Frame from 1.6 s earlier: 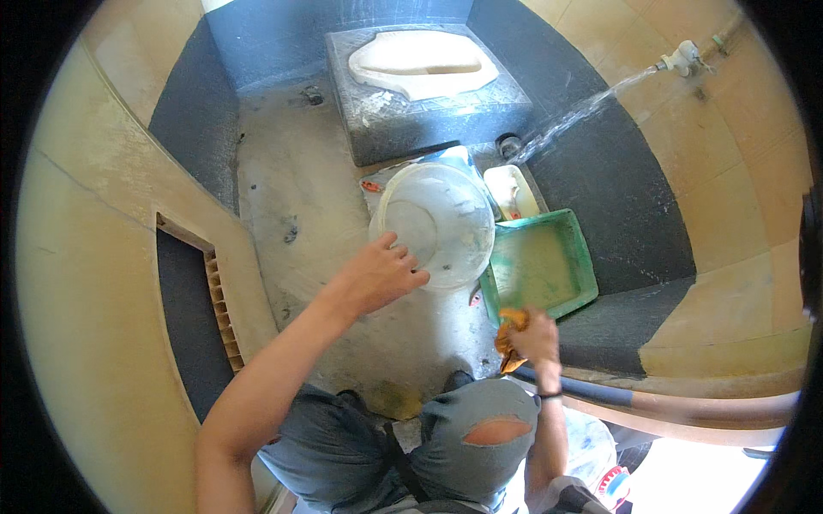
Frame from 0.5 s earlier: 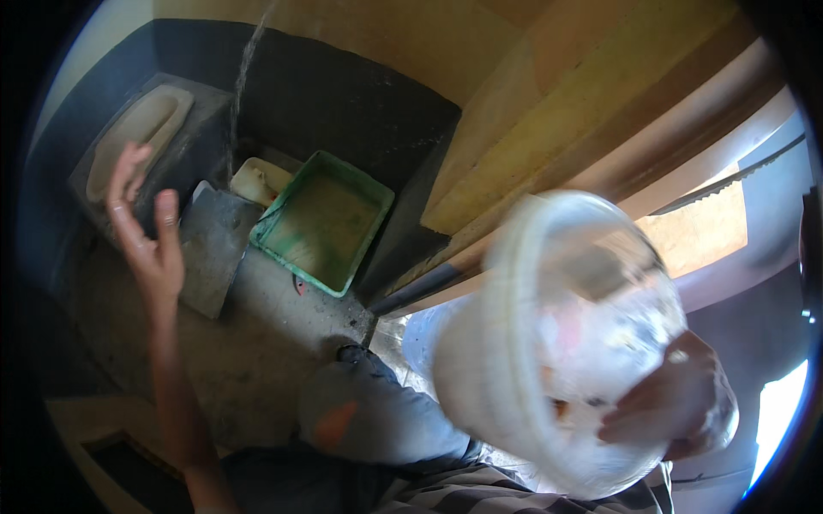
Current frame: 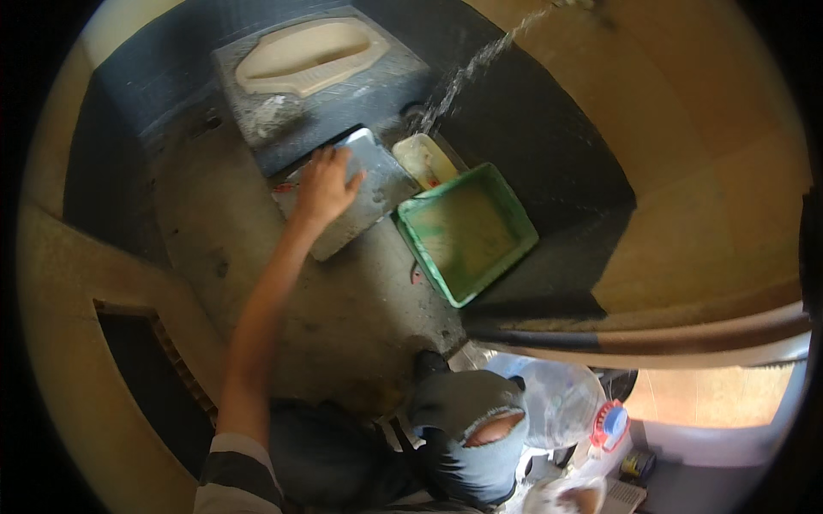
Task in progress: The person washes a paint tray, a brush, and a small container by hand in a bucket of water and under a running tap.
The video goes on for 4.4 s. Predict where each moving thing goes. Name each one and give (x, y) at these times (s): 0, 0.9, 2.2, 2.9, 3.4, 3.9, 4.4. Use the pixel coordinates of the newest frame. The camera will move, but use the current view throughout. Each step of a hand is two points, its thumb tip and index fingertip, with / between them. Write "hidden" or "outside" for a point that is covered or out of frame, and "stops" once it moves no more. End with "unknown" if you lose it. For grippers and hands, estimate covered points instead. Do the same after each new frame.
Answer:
paintbrush with yellow bristles and orange tip: (426, 171) (426, 171) (400, 150) (316, 209) (321, 249) (323, 248) (292, 230)
flat wooden stir stick: hidden hidden (396, 168) (309, 226) (311, 256) (313, 254) (284, 231)
left hand: (362, 174)/(349, 155) (243, 271)/(231, 248) (354, 214)/(342, 195) (326, 214)/(320, 214) (323, 255)/(318, 257) (332, 252)/(325, 254) (299, 251)/(287, 249)
right hand: (557, 458)/(566, 457) (422, 267)/(420, 254) (402, 167)/(398, 158) (365, 175)/(367, 176) (394, 153)/(402, 155) (407, 198)/(424, 195) (440, 173)/(450, 168)

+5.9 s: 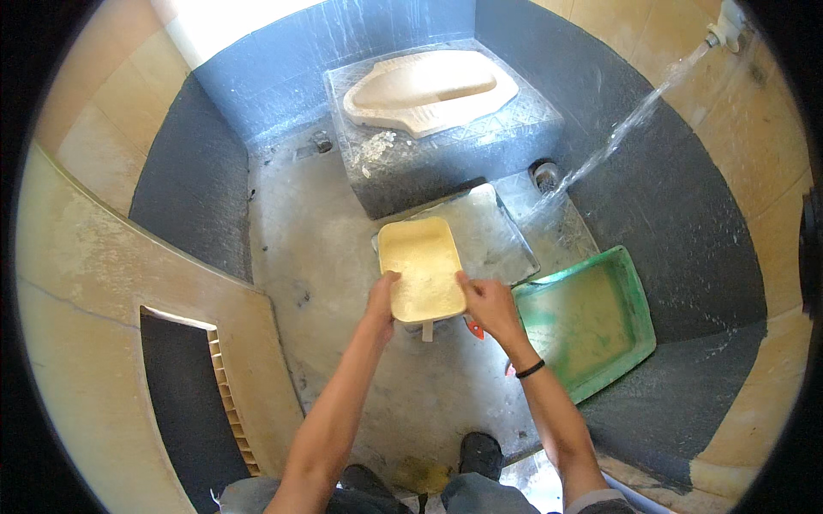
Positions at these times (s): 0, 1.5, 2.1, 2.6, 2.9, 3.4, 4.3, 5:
small yellow plastic container: (422, 269) (466, 174) (466, 240) (467, 229) (448, 242) (527, 239) (499, 251) (491, 242)
paintbrush with yellow bristles and orange tip: (472, 323) (518, 223) (519, 241) (530, 229) (523, 225) (536, 268) (523, 230) (492, 260)
left hand: (400, 261)/(410, 266) (451, 202)/(416, 151) (440, 227)/(421, 239) (437, 227)/(428, 233) (431, 229)/(415, 237) (511, 215)/(499, 208) (486, 220)/(468, 222) (469, 214)/(452, 222)
right hand: (465, 280)/(474, 297) (526, 206)/(517, 203) (532, 189)/(520, 196) (545, 193)/(530, 198) (534, 201)/(522, 198) (542, 259)/(540, 245) (520, 232)/(522, 234) (493, 266)/(491, 268)

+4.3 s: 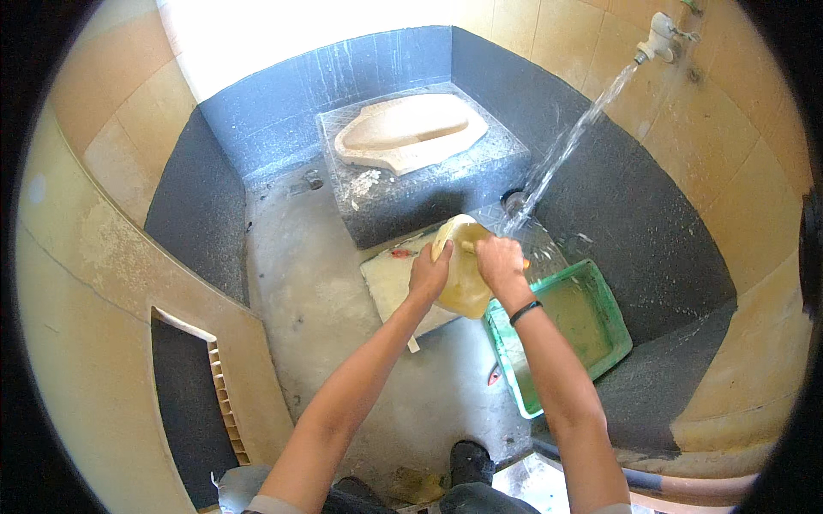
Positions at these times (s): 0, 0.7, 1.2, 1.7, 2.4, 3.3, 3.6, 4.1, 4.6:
small yellow plastic container: (462, 266) (454, 259) (450, 278) (450, 262) (442, 257) (442, 207) (421, 216) (406, 226) (396, 236)
paintbrush with yellow bristles and orange tip: (486, 252) (459, 279) (465, 247) (454, 286) (445, 289) (501, 230) (495, 251) (490, 266) (490, 270)
left hand: (452, 244)/(438, 249) (438, 241)/(424, 250) (433, 253)/(427, 269) (417, 249)/(440, 258) (416, 243)/(411, 247) (438, 248)/(435, 191) (419, 253)/(397, 196) (410, 247)/(367, 205) (397, 239)/(351, 206)
right hand: (483, 253)/(486, 255) (461, 284)/(459, 286) (464, 252)/(467, 253) (452, 287)/(446, 283) (445, 291)/(450, 290) (499, 213)/(492, 214) (498, 222)/(487, 230) (489, 216)/(487, 225) (492, 216)/(486, 229)

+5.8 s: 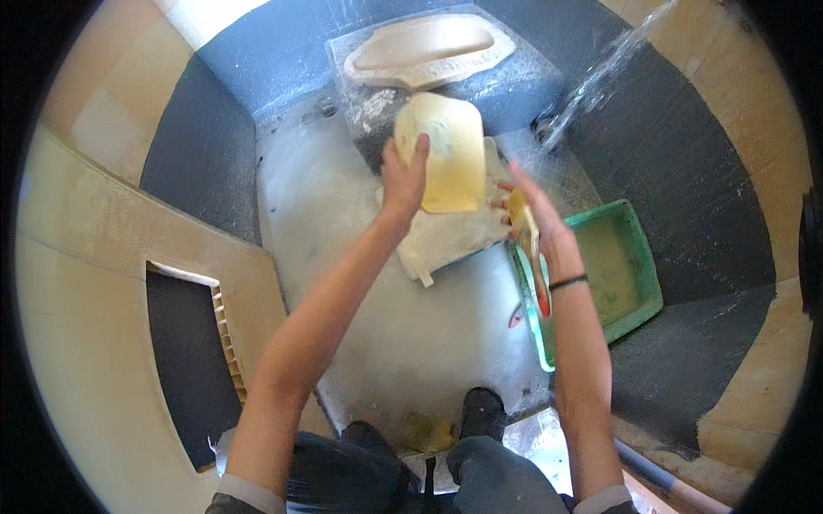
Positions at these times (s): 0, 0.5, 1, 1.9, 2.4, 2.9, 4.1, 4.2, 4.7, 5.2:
small yellow plastic container: (441, 153) (556, 188) (563, 139) (548, 155) (528, 172) (539, 170) (541, 155) (522, 142) (422, 106) (426, 220)
paintbrush with yellow bristles and orange tip: (529, 244) (577, 285) (539, 227) (555, 262) (557, 262) (575, 258) (604, 266) (597, 267) (574, 267) (494, 286)
left hand: (427, 139)/(399, 142) (518, 181)/(512, 170) (533, 157)/(524, 149) (558, 171)/(569, 139) (518, 149)/(490, 135) (500, 148)/(514, 167) (533, 131)/(501, 108) (523, 128)/(489, 92) (415, 159)/(416, 100) (372, 171)/(363, 184)
right hand: (514, 170)/(499, 192) (574, 224)/(575, 225) (574, 185)/(572, 194) (564, 206)/(584, 201) (582, 206)/(576, 203) (565, 205)/(573, 175) (623, 217)/(629, 200) (619, 217)/(626, 200) (608, 191)/(606, 189) (470, 259)/(481, 189)

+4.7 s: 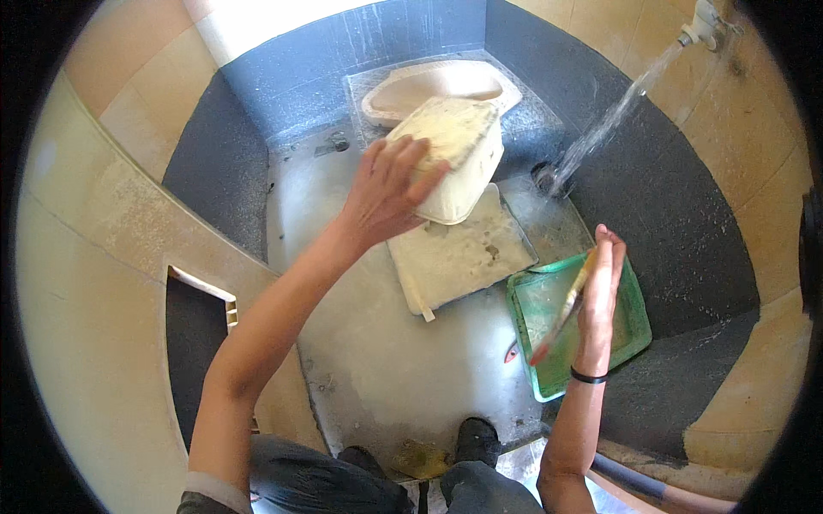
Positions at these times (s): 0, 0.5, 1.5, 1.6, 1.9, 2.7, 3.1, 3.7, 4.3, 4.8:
small yellow plastic container: (446, 157) (440, 258) outside outside hidden outside hidden hidden hidden hidden
paintbrush with yellow bristles and orange tip: (570, 303) (502, 316) outside outside hidden hidden hidden hidden hidden hidden
flat wooden stir stick: (420, 301) (420, 301) hidden hidden hidden hidden hidden (402, 319) (386, 373) (386, 373)
wide paintbrush with grey bristles and red tip: (448, 216) (448, 216) (448, 216) (448, 216) (448, 216) (448, 216) (448, 216) (448, 216) (433, 263) (430, 252)
shallow grey paint tray: (460, 252) (460, 252) (460, 252) (460, 252) (460, 252) (460, 252) (456, 245) (434, 272) (421, 292) (421, 292)
left hand: (435, 202)/(444, 152) (396, 210)/(383, 220) (466, 294)/(493, 328) (468, 303)/(491, 335) (447, 301)/(463, 326) (448, 319)/(447, 288) (438, 307)/(439, 301) (437, 338)/(435, 334) (431, 301)/(397, 260) (440, 249)/(433, 223)
right hand: (603, 236)/(601, 233) (484, 293)/(495, 234) outside unknown

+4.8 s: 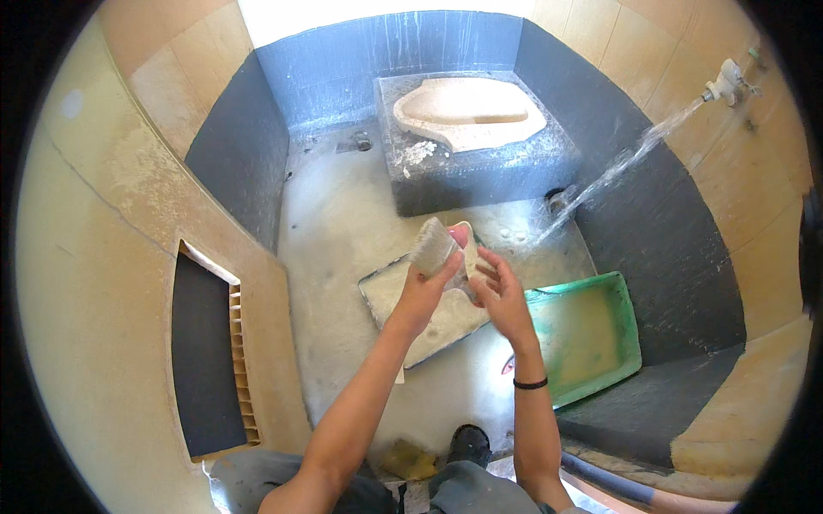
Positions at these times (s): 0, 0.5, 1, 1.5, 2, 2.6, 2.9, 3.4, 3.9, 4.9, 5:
wide paintbrush with grey bristles and red tip: (447, 261) (446, 269) (451, 269) (456, 293) (574, 213) (551, 208) (555, 225) (558, 238) (545, 230) (551, 242) (546, 241)
left hand: (463, 259)/(456, 234) (431, 233)/(453, 226) (388, 209)/(457, 220) (429, 228)/(442, 262) (382, 230)/(437, 229) (395, 239)/(442, 240) (467, 241)/(487, 252) (574, 205)/(565, 212) (572, 197)/(559, 205) (568, 210)/(572, 210) (566, 211)/(568, 211)
right hand: (481, 274)/(478, 256) (464, 295)/(485, 309) (467, 299)/(486, 318) (450, 300)/(453, 289) (563, 209)/(552, 203) (558, 201)/(545, 201) (554, 220)/(547, 226) (567, 234)/(555, 248) (559, 244)/(567, 243) (571, 218)/(565, 224) (568, 215)/(562, 218)

